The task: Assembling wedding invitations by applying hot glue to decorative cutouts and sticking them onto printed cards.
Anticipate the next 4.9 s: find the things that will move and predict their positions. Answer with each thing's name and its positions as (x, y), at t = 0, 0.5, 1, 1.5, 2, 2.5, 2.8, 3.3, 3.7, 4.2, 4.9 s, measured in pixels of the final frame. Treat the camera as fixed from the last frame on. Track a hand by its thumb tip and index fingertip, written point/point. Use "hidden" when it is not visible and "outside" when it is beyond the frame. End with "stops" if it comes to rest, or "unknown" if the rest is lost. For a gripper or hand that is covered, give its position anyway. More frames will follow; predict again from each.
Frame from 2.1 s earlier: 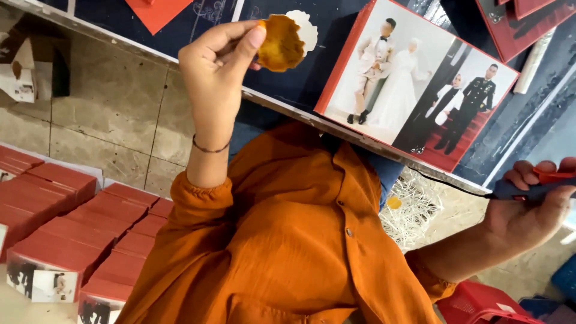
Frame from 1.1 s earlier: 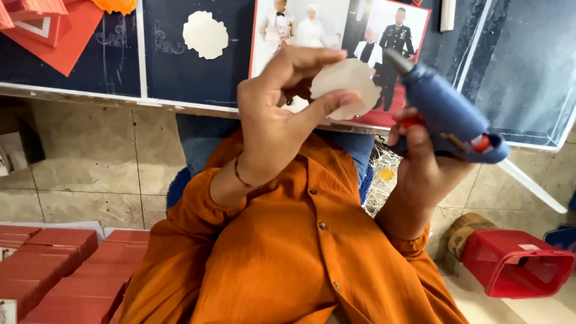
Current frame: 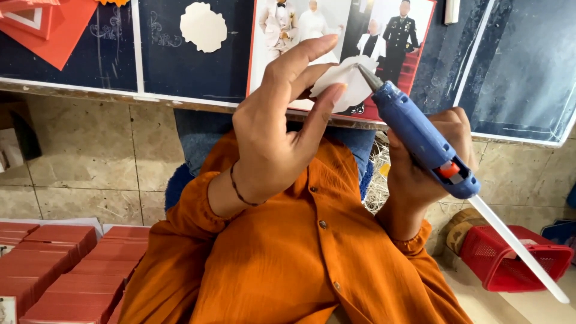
blue hot glue gun: (419, 135) (409, 137) (423, 138) (420, 129) (476, 87) (507, 46) (499, 51) stops
gold seal cutout with white back: (346, 84) (335, 67) (333, 66) (336, 69) (328, 49) (342, 46) (353, 52) (359, 49) (353, 55) (343, 65) (338, 67)
left hand: (338, 88)/(324, 50) (324, 74)/(308, 35) (321, 71)/(306, 31) (328, 73)/(314, 35) (324, 54)/(306, 11) (332, 44)/outside (337, 53)/outside (335, 36)/(326, 32) (334, 38)/(320, 37) (326, 49)/(313, 57) (324, 50)/(307, 60)
right hand: (392, 127)/(415, 137) (381, 127)/(416, 142) (401, 123)/(426, 140) (393, 119)/(425, 133) (452, 88)/(474, 102) (492, 81)/(520, 50) (402, 75)/(422, 64) (375, 53)/(382, 59) (371, 57)/(371, 60) (359, 56)/(366, 70) (352, 56)/(364, 73)

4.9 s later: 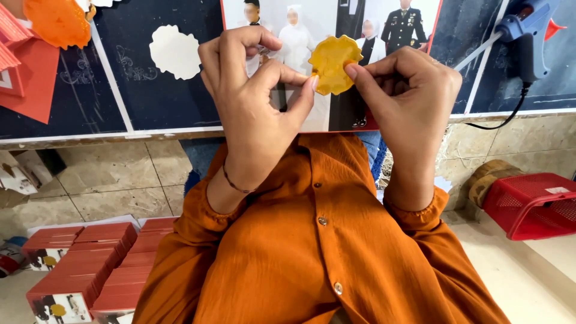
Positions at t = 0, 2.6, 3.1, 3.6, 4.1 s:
gold seal cutout with white back: (336, 65) (343, 48) (405, 38) hidden hidden
gold seal cutout with white back: hidden hidden (140, 62) (147, 90) (312, 121)
red-bordered wedding photo card: (330, 59) (330, 59) (390, 48) outside hidden
left hand: (315, 69)/(296, 88) (154, 40)/(121, 22) (150, 70)/(117, 38) (149, 110)/(167, 91) (285, 137)/(290, 141)
right hand: (349, 62)/(365, 82) (423, 58)/(435, 57) (471, 44)/(475, 53) outside (322, 131)/(332, 117)

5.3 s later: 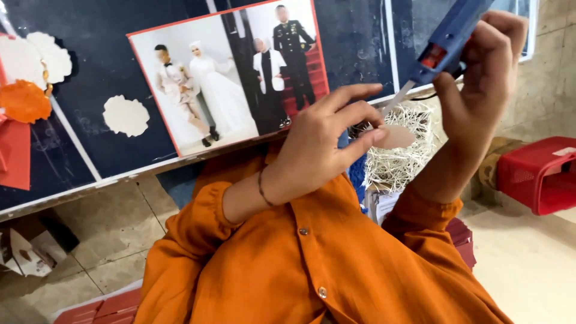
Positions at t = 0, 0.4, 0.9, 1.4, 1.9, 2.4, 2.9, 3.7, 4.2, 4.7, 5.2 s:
blue hot glue gun: (455, 31) (432, 34) (434, 13) (353, 111) (343, 112) (331, 120) (337, 110) (340, 96) outside outside outside
gold seal cutout with white back: (392, 137) (397, 134) (329, 79) (249, 76) (243, 86) (215, 75) (216, 79) (195, 62) (208, 64) (220, 59) (246, 58)
left hand: (380, 132)/(379, 125) (382, 131)/(377, 127) (304, 90)/(306, 87) (232, 95)/(223, 85) (229, 102)/(217, 93) (201, 95)/(184, 87) (202, 100)/(184, 92) (180, 83)/(163, 78) (195, 77)/(174, 64) (217, 81)/(205, 83) (207, 68)/(204, 66)
right hand: (443, 60)/(456, 31) (426, 65)/(432, 30) (418, 27)/outside (349, 155)/(349, 113) (335, 147)/(344, 122) (321, 150)/(331, 125) (324, 145)/(335, 125) (328, 123)/(339, 107) (410, 20)/outside (223, 83)/(238, 74) (270, 63)/(274, 74)

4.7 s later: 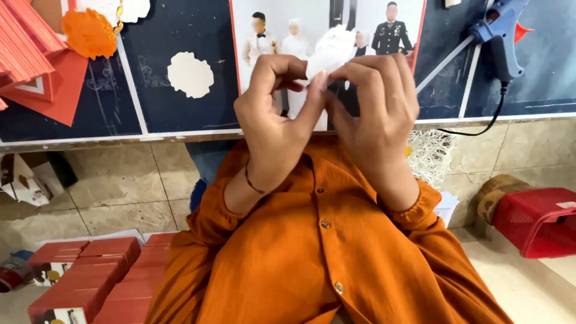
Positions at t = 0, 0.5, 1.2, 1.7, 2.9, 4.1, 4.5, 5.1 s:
gold seal cutout with white back: (330, 54) (344, 55) (332, 67) (328, 69) (327, 67) (330, 79) (367, 66) hidden
red-bordered wedding photo card: (327, 59) (327, 59) (327, 59) (327, 59) (327, 59) (326, 68) (371, 60) hidden
left hand: (322, 76)/(306, 74) (311, 59)/(303, 54) (309, 68)/(298, 80) (310, 68)/(295, 84) (316, 75)/(281, 75) unknown
right hand: (325, 79)/(340, 72) (360, 65)/(359, 76) (349, 72)/(362, 86) (344, 74)/(361, 88) (348, 72)/(335, 57) (379, 85)/(414, 67) (434, 75)/(437, 79) unknown

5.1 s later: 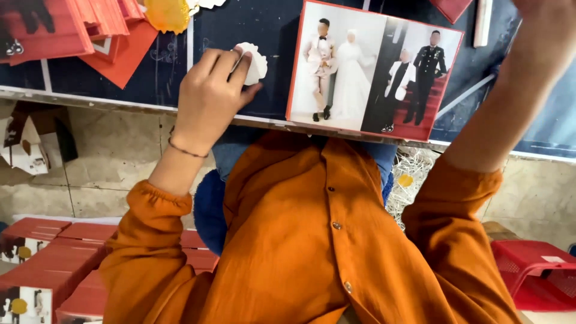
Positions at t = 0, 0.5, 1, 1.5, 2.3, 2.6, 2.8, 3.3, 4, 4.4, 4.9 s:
blue hot glue gun: (523, 65) (523, 65) (522, 65) (573, 109) (492, 167) (463, 170) (457, 163) (439, 158) (453, 148) (439, 148) (548, 63)
gold seal cutout with white back: (250, 63) (227, 96) (303, 83) (340, 82) (384, 99) (388, 103) (389, 104) (371, 86) (375, 93) (364, 78) (360, 57)
left hand: (262, 84)/(245, 57) (222, 107)/(224, 109) (287, 101)/(291, 105) (324, 95)/(329, 98) (371, 116)/(361, 98) (376, 116)/(365, 106) (375, 117)/(366, 107) (358, 104)/(346, 90) (363, 110)/(351, 98) (351, 96)/(341, 84) (348, 71)/(343, 69)

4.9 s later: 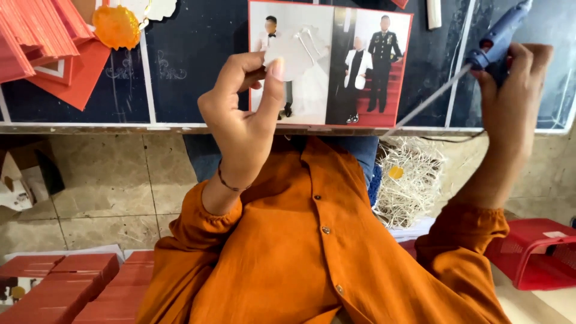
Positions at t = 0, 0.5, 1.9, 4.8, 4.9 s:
blue hot glue gun: (498, 40) (478, 47) stops
gold seal cutout with white back: (294, 53) (316, 52) (332, 70) (335, 75) (347, 77)
red-bordered wedding photo card: (328, 65) (328, 65) (328, 65) (335, 69) (345, 69)
left hand: (277, 67)/(277, 66) (302, 69)/(290, 60) (314, 70)/(302, 78) outside/(259, 13) (150, 22)/(129, 17)
right hand: (478, 70)/(509, 52) (424, 60)/(422, 48) (349, 75)/(353, 83) (383, 82)/(401, 76) (394, 83)/(400, 83)

